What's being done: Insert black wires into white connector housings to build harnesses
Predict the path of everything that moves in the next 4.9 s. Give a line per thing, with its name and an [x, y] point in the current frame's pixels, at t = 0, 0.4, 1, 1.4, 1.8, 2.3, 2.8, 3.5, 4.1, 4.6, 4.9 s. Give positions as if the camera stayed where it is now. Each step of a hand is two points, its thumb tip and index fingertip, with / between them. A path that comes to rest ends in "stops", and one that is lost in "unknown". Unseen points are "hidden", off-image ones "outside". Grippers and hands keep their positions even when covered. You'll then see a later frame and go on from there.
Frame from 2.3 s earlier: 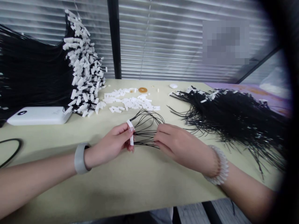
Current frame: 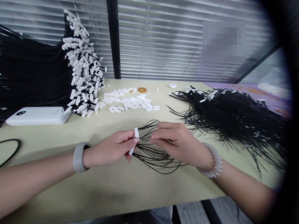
black wire harness with white connectors: [147, 146] [145, 145] [145, 145] [144, 140] [141, 121] [141, 120] [144, 123] [145, 121] [145, 136] [146, 140] [145, 142]
left hand: [139, 140]/[137, 148] [139, 140]/[136, 147] [140, 139]/[138, 148] [138, 134]/[137, 142] [129, 123]/[129, 127] [128, 123]/[128, 124] [130, 123]/[130, 125] [130, 124]/[131, 126] [135, 131]/[137, 135] [137, 134]/[137, 141] [137, 136]/[137, 143]
right hand: [155, 139]/[152, 144] [151, 139]/[149, 144] [151, 138]/[148, 141] [152, 134]/[146, 132] [171, 120]/[176, 128] [166, 132]/[166, 137] [166, 139]/[172, 146] [201, 97]/[201, 85] [162, 129]/[153, 128] [155, 136]/[150, 137] [152, 137]/[148, 139]

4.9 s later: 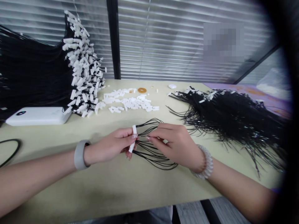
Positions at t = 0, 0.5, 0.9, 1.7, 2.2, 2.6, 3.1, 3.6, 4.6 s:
left hand: [137, 136]/[137, 143] [139, 137]/[138, 143] [138, 137]/[137, 143] [139, 139]/[138, 146] stops
right hand: [152, 137]/[148, 140] [152, 137]/[151, 142] [150, 139]/[152, 143] [149, 141]/[154, 148] [150, 141]/[163, 148] [150, 140]/[164, 147] [150, 140]/[162, 149] [151, 136]/[155, 143] [146, 141]/[152, 144]

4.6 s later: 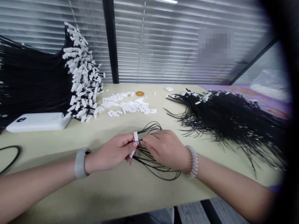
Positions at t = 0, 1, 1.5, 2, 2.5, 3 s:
black wire harness with white connectors: [143, 149] [137, 123] [139, 126] [142, 138] [142, 145] [142, 145]
left hand: [139, 142]/[136, 150] [124, 124]/[127, 128] [125, 126]/[129, 130] [133, 134]/[136, 139] [136, 138]/[138, 143] [137, 138]/[136, 145]
right hand: [145, 143]/[150, 146] [164, 134]/[168, 138] [189, 108]/[179, 101] [152, 136]/[147, 135] [146, 136]/[146, 138] [146, 137]/[147, 141]

